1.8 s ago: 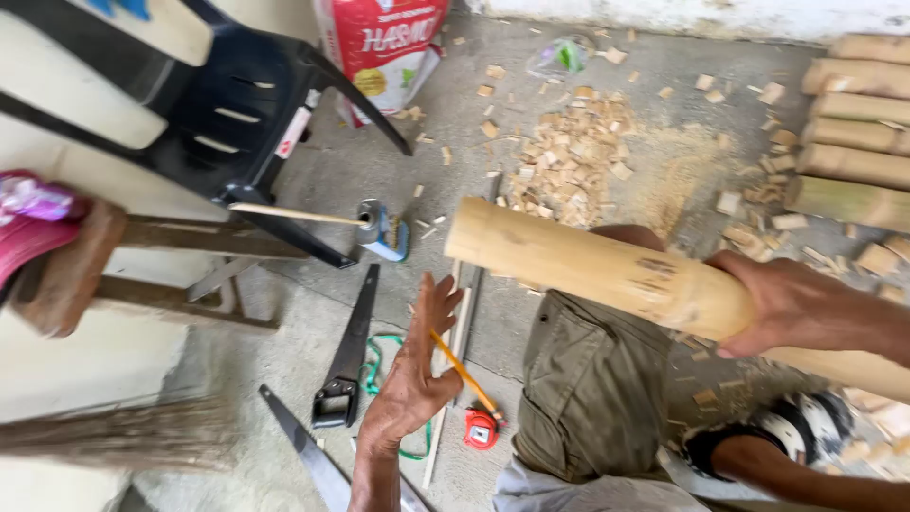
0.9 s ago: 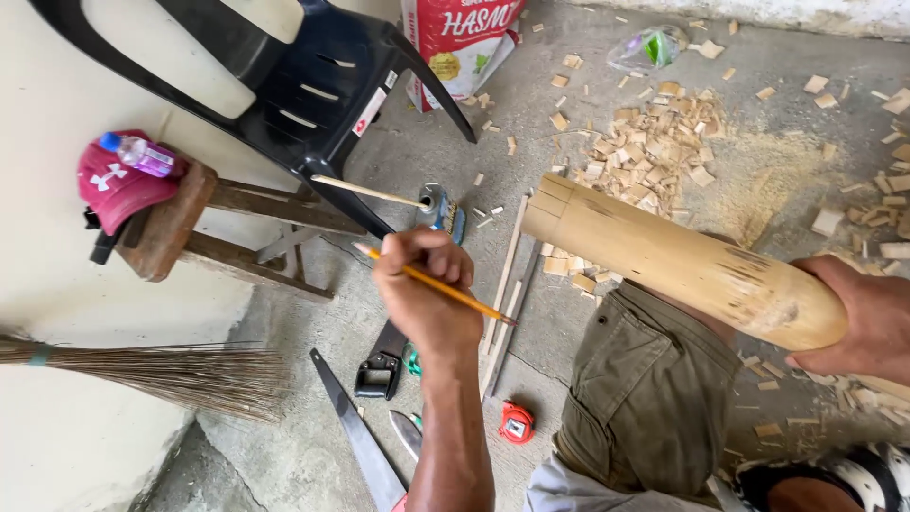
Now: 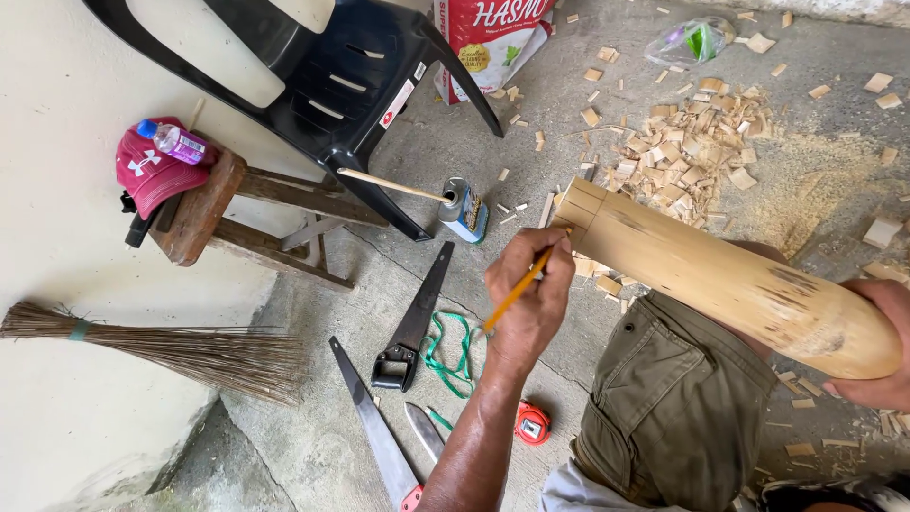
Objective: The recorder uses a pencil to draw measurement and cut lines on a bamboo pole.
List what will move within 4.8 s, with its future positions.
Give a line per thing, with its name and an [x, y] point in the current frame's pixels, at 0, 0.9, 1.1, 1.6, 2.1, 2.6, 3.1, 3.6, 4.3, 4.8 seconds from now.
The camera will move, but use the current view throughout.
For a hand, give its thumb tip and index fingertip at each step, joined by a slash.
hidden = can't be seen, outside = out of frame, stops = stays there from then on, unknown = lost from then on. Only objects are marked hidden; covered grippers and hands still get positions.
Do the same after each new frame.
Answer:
long thick bamboo pole: [728, 282] [730, 283] [731, 284] [732, 281] [738, 283] [735, 278] [731, 290] [731, 294] [728, 297] [721, 306]
yellow pencil: [519, 289] [519, 289] [513, 289] [535, 302] [527, 297] [506, 302] [528, 300] [521, 298] [496, 300] [533, 307]
left hand: [567, 243]/[563, 240] [569, 244]/[567, 245] [556, 243]/[558, 247] [561, 244]/[558, 241] [563, 244]/[557, 243] [543, 239]/[541, 238] [560, 246]/[556, 248] [557, 246]/[556, 243] [548, 250]/[548, 250] [565, 251]/[560, 251]
right hand: [829, 378]/[837, 289] [831, 377]/[829, 294] [833, 380]/[833, 294] [835, 380]/[830, 300] [831, 382]/[829, 303] [827, 378]/[832, 298] [826, 378]/[834, 299] [821, 383]/[832, 307] [827, 388]/[833, 312] [816, 393]/[828, 310]

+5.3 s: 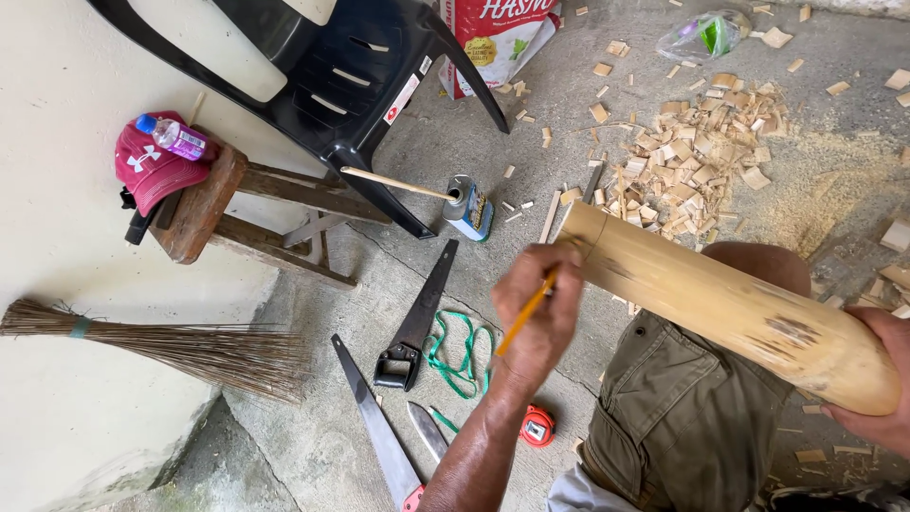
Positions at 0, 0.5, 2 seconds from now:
long thick bamboo pole: [732, 310] [736, 307] [728, 287]
yellow pencil: [528, 311] [514, 302] [448, 275]
left hand: [568, 252]/[565, 250] [565, 254]/[564, 251] [477, 218]/[485, 208]

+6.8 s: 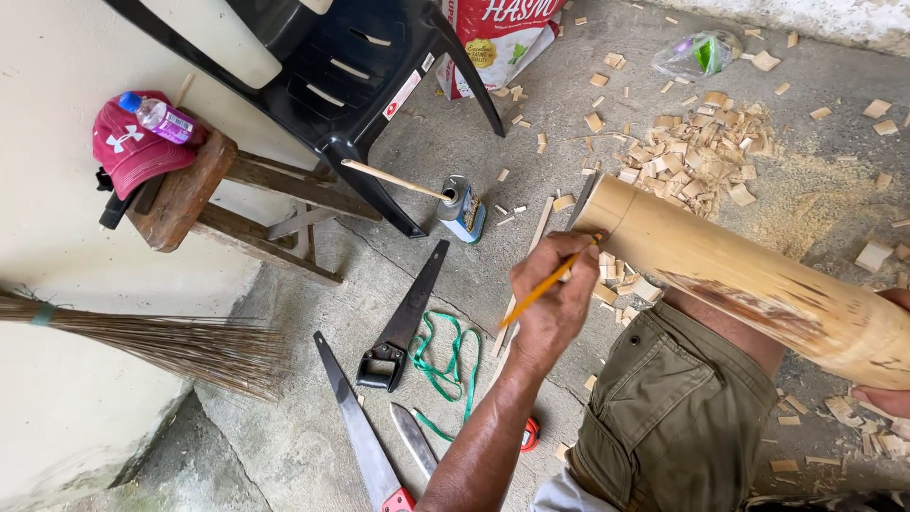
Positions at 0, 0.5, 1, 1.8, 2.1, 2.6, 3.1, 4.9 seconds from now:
long thick bamboo pole: hidden hidden [746, 257] [756, 269] [758, 268] [757, 267] [763, 275] outside
yellow pencil: [543, 286] [524, 288] [508, 289] [526, 276] [531, 282] [541, 284] [492, 271] outside
left hand: [583, 243]/[582, 247] [563, 237]/[564, 238] [548, 244]/[542, 242] [574, 236]/[569, 238] [577, 241]/[577, 243] [593, 244]/[593, 247] [535, 218]/[538, 214] outside

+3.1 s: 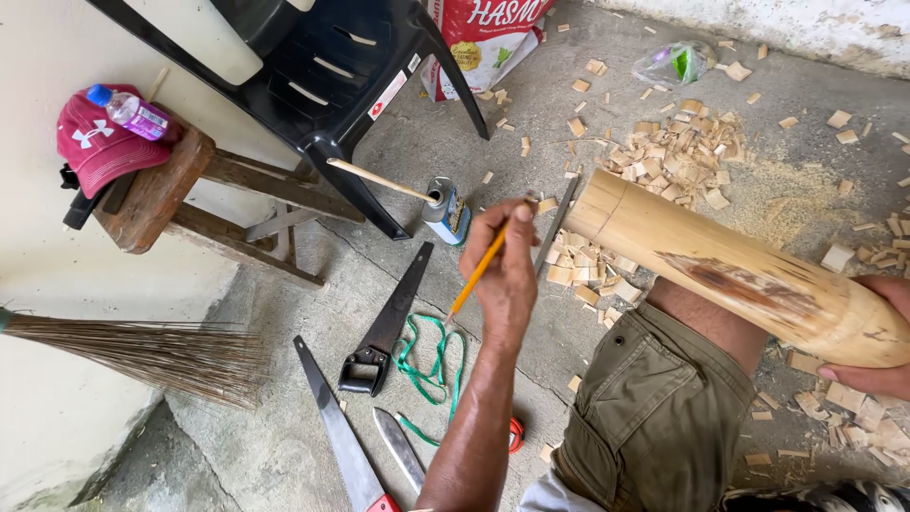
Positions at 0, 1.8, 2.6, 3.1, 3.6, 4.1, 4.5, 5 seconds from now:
long thick bamboo pole: [739, 270] outside outside hidden hidden hidden hidden outside
yellow pencil: [482, 266] [902, 488] outside outside outside outside outside outside
left hand: [523, 213]/[525, 209] outside outside unknown
right hand: [822, 367]/[840, 293] outside outside unknown

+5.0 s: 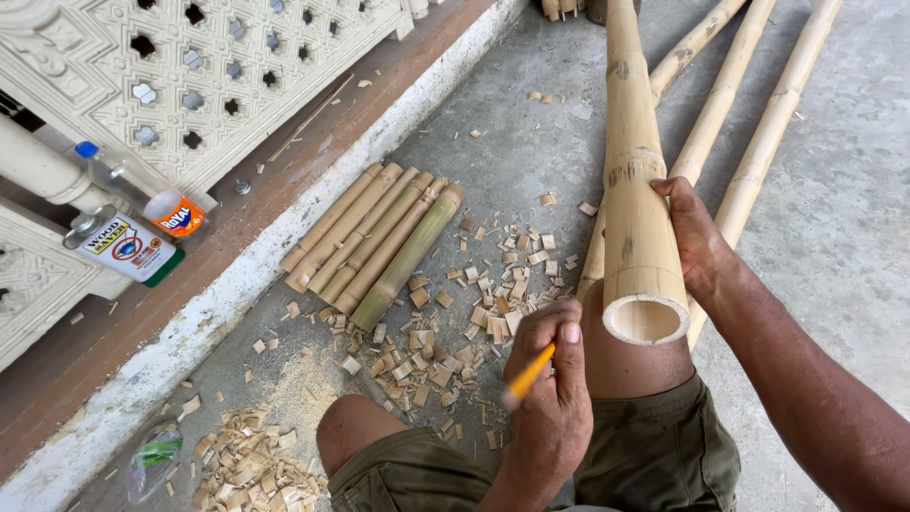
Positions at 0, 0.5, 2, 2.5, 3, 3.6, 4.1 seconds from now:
yellow pencil: [530, 374] [554, 283] [583, 419] [568, 315] [564, 290] [576, 259] [579, 259]
left hand: [569, 327]/[567, 307] [569, 346]/[556, 291] [608, 398]/[611, 366] [618, 294]/[617, 287] [618, 267]/[625, 256] [634, 266]/[634, 271] [637, 269]/[635, 277]

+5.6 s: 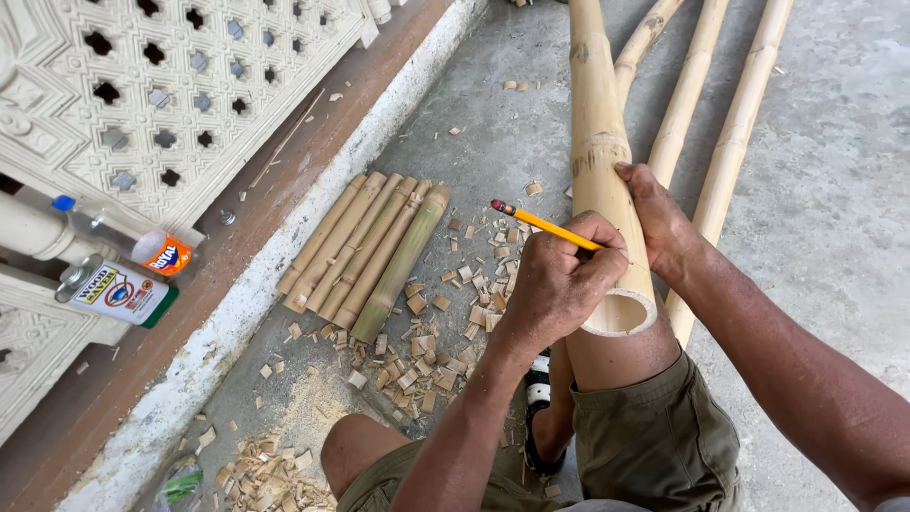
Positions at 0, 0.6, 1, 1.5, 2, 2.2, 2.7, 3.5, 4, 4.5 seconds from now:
long thick bamboo pole: [600, 159] [603, 158] [604, 159] [599, 159] [586, 160] [586, 160] [586, 164] [582, 166] [583, 159] [587, 155]
yellow pencil: [556, 230] [567, 231] [566, 235] [506, 276] [504, 272] [504, 271] [504, 272] [497, 270] [499, 292] [562, 387]
left hand: [618, 256]/[618, 259] [622, 263]/[617, 269] [622, 265]/[618, 271] [584, 285]/[587, 288] [565, 269]/[571, 267] [564, 268]/[570, 267] [564, 268]/[568, 268] [556, 270]/[563, 277] [561, 291]/[564, 298] [596, 313]/[586, 307]

